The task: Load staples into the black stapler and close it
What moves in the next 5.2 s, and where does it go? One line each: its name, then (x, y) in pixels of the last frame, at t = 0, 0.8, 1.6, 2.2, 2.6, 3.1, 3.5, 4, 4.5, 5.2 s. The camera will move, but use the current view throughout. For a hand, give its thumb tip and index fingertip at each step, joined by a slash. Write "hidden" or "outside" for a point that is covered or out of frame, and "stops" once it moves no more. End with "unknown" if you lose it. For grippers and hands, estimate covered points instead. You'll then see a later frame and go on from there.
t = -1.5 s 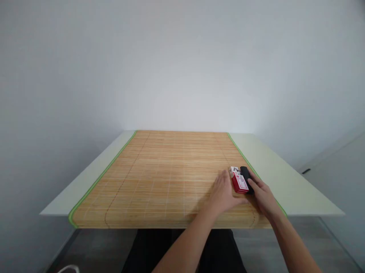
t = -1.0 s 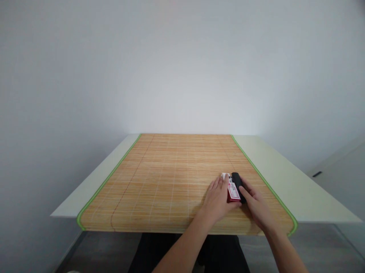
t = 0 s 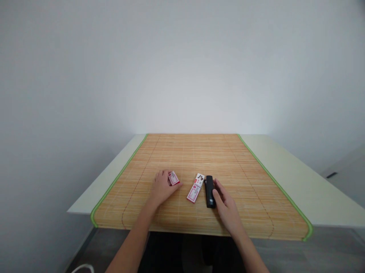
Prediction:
black stapler: (210, 191) (211, 189) (213, 193) (225, 195) (228, 195) (228, 195) (228, 195) (228, 195) (221, 195) (226, 194)
red and white staple box: (193, 194) (193, 193) (195, 195) (197, 196) (197, 196) (192, 202) (201, 207) (197, 203) (201, 205) (201, 205)
red and white staple box: (173, 178) (182, 174) stops
left hand: (181, 183)/(174, 173) (190, 199)/(198, 184) (207, 199)/(209, 184) (207, 200)/(208, 187) (207, 200)/(208, 186) (192, 208)/(193, 198) (203, 217)/(201, 204) (202, 208)/(199, 195) (209, 194)/(208, 191) (208, 194)/(208, 190)
right hand: (215, 191)/(215, 180) (211, 196)/(213, 183) (211, 198)/(205, 188) (249, 192)/(243, 183) (255, 199)/(249, 189) (216, 210)/(206, 211) (219, 206)/(216, 212) (230, 200)/(222, 199) (222, 188)/(216, 196) (216, 192)/(210, 195)

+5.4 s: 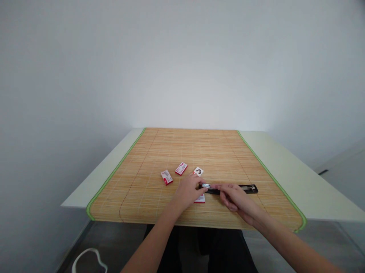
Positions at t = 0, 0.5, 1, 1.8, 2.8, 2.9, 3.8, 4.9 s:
red and white staple box: (200, 199) (200, 199) (200, 199) (200, 199) (187, 199) stops
left hand: (207, 189)/(207, 185) (207, 189)/(207, 184) (207, 189)/(208, 184) (207, 189)/(207, 185) (188, 207)/(186, 195) (187, 207)/(186, 195) stops
right hand: (218, 186)/(211, 191) (217, 188)/(212, 189) (213, 188)/(212, 198) (211, 184)/(212, 191) (190, 197)/(189, 201) (190, 196)/(190, 201) (189, 197)/(188, 199) (186, 204)/(185, 201)

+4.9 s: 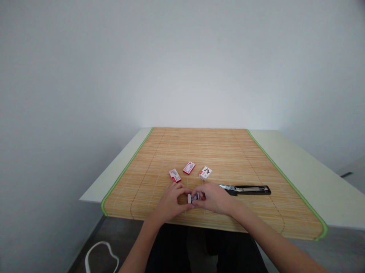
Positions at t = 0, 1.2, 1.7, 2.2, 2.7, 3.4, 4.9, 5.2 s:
black stapler: (240, 190) (240, 190) (240, 190) (240, 190) (224, 182) (221, 182) stops
red and white staple box: (195, 199) (208, 199) (207, 197) (206, 198) (206, 198) (205, 197) (205, 196) (198, 186)
small white box with a dark picture: (205, 173) (205, 173) (205, 173) (205, 173) (205, 173) (205, 173) (207, 171) (199, 164)
left hand: (194, 207)/(193, 196) (202, 205)/(200, 197) (203, 204)/(200, 194) (216, 188)/(215, 184) (213, 190)/(213, 181) (205, 193)/(202, 188) (212, 201)/(204, 169) (202, 182)/(199, 163)
right hand: (195, 204)/(194, 200) (216, 205)/(219, 206) (219, 203)/(220, 199) (258, 191)/(257, 200) (230, 180)/(229, 176) (226, 187)/(223, 179) (229, 186)/(226, 174) (228, 185)/(225, 174)

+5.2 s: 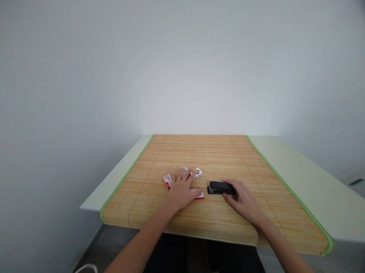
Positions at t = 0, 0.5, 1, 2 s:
black stapler: (220, 188) (220, 188) (173, 181) (153, 170)
red and white staple box: (197, 194) (162, 170) (159, 170) (151, 164)
red and white staple box: (184, 171) (164, 166) (146, 163) hidden
red and white staple box: (168, 180) (134, 174) (137, 171) (142, 167)
small white box with a dark picture: (197, 173) (156, 158) (151, 157) (151, 157)
left hand: (201, 190)/(198, 171) (161, 165)/(154, 157) (151, 173)/(145, 165) (146, 171)/(146, 170)
right hand: (227, 194)/(224, 183) (227, 194)/(224, 184) (175, 189)/(176, 178) (150, 182)/(159, 162)

